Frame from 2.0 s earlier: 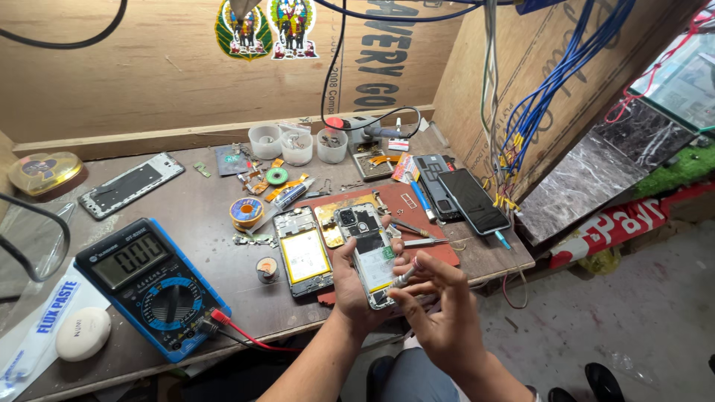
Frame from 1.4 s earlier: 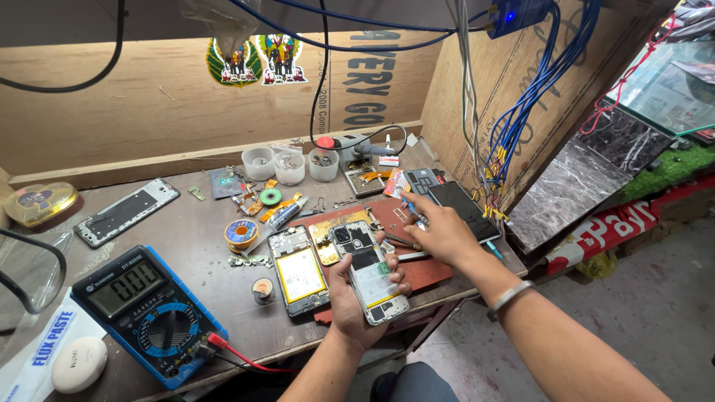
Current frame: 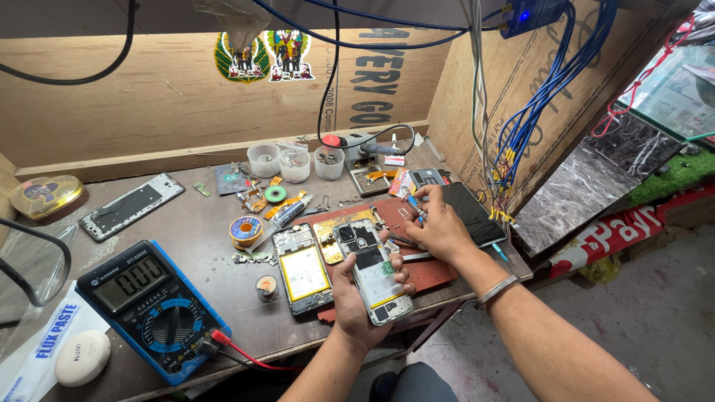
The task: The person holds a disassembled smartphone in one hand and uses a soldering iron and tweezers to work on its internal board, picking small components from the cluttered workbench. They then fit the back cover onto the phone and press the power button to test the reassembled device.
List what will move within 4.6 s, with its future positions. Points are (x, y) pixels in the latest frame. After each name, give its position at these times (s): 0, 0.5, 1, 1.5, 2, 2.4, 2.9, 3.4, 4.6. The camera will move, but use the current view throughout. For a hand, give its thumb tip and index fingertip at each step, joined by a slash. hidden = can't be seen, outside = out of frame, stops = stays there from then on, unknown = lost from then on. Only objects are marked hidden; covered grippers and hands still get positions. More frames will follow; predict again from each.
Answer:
silver precision screwdriver with pink cap: (420, 212) (442, 224) (428, 298) (430, 300) (425, 300) (445, 267) (439, 270) (435, 273) (418, 291)
right hand: (408, 223)/(423, 196) (420, 232)/(444, 207) (408, 312)/(431, 292) (410, 311)/(430, 294) (410, 306)/(423, 291) (446, 276)/(474, 230) (432, 279)/(462, 237) (426, 280)/(456, 239) (431, 281)/(445, 270)

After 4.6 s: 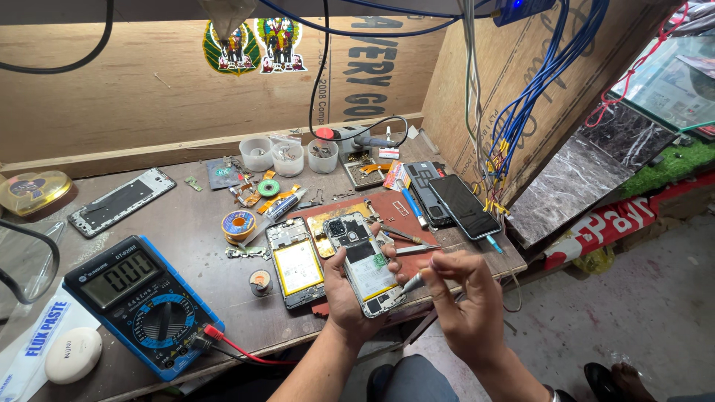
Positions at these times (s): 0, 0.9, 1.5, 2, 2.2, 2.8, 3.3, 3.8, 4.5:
opened smartphone with white battery: (364, 266) (365, 266) (365, 266) (364, 266) (366, 266) (368, 266) (395, 284) (408, 308) (410, 317)
silver precision screwdriver with pink cap: (412, 284) (417, 283) (419, 266) (413, 206) (395, 202) (382, 202) (445, 211) (458, 251) (460, 260)
left hand: (342, 247)/(378, 224) (343, 249)/(378, 225) (343, 250)/(378, 225) (342, 249)/(377, 225) (343, 248)/(379, 226) (346, 252)/(385, 224) (379, 266)/(434, 272) (402, 290)/(445, 291) (401, 301)/(446, 294)
right hand: (426, 273)/(439, 262) (429, 268)/(446, 260) (414, 281)/(439, 237) (407, 221)/(404, 178) (391, 218)/(384, 181) (383, 218)/(381, 192) (424, 221)/(447, 197) (436, 261)/(465, 242) (441, 264)/(462, 256)

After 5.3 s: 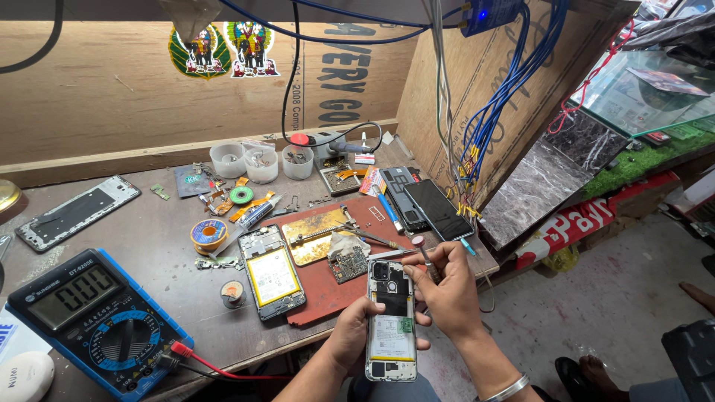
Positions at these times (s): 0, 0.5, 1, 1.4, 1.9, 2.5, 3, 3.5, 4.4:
silver precision screwdriver with pink cap: (429, 264) (446, 238) (439, 240) (437, 240) (417, 248) (432, 233) (424, 244) (408, 260) (437, 259)
right hand: (412, 267)/(431, 260) (442, 245)/(485, 209) (430, 245)/(468, 212) (428, 247)/(467, 212) (416, 254)/(431, 231) (421, 242)/(455, 203) (420, 255)/(417, 213) (398, 262)/(403, 240) (415, 270)/(440, 246)

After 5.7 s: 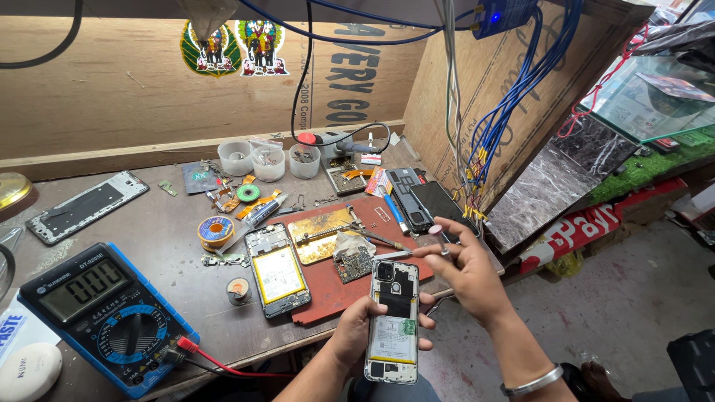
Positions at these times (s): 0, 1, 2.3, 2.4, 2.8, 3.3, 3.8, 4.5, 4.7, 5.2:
silver precision screwdriver with pink cap: (445, 251) (440, 242) (426, 252) (426, 255) (425, 250) (423, 256) (409, 268) (398, 269) (408, 260) (454, 291)
right hand: (433, 260)/(437, 227) (431, 251)/(463, 212) (442, 242)/(447, 227) (435, 241)/(450, 230) (430, 247)/(445, 219) (417, 269)/(409, 238) (411, 272)/(403, 248) (410, 255)/(408, 268) (401, 275)/(413, 248) (464, 309)/(450, 289)

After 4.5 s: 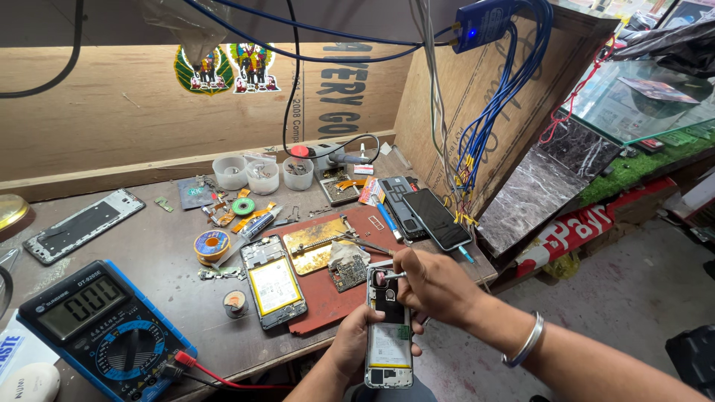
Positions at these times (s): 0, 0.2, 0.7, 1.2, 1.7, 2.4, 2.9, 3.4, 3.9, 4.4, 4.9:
silver precision screwdriver with pink cap: (393, 276) (403, 266) (449, 295) (470, 295) (423, 264) (404, 248) (382, 220) (376, 219) (386, 213) (375, 221) (416, 226)
left hand: (379, 311)/(413, 305) (378, 312)/(413, 307) (376, 310)/(418, 303) (370, 309)/(414, 298) (368, 306)/(408, 291) (377, 314)/(419, 308) (376, 312)/(420, 305) (373, 309)/(418, 300) stops
right hand: (405, 262)/(403, 275) (396, 282)/(407, 254) (459, 313)/(444, 294) (439, 310)/(451, 274) (403, 272)/(398, 268) (386, 251)/(393, 257) (376, 236)/(370, 206) (373, 228)/(374, 196) (383, 227)/(379, 193) (377, 232)/(373, 198) (403, 234)/(421, 210)

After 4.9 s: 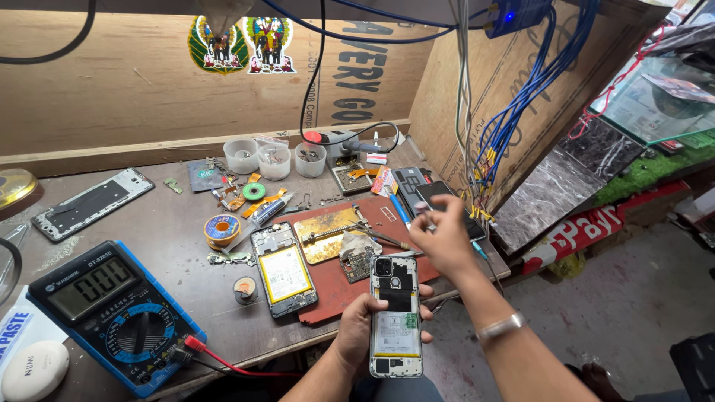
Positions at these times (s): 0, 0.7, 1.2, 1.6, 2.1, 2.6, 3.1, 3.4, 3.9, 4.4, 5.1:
silver precision screwdriver with pink cap: (428, 220) (429, 268) (429, 265) (432, 259) (442, 231) (436, 232) (434, 233) (435, 233) stops
right hand: (414, 227)/(434, 204) (410, 269)/(433, 254) (411, 266)/(431, 253) (412, 264)/(427, 249) (442, 239)/(474, 199) (435, 239)/(462, 203) stops

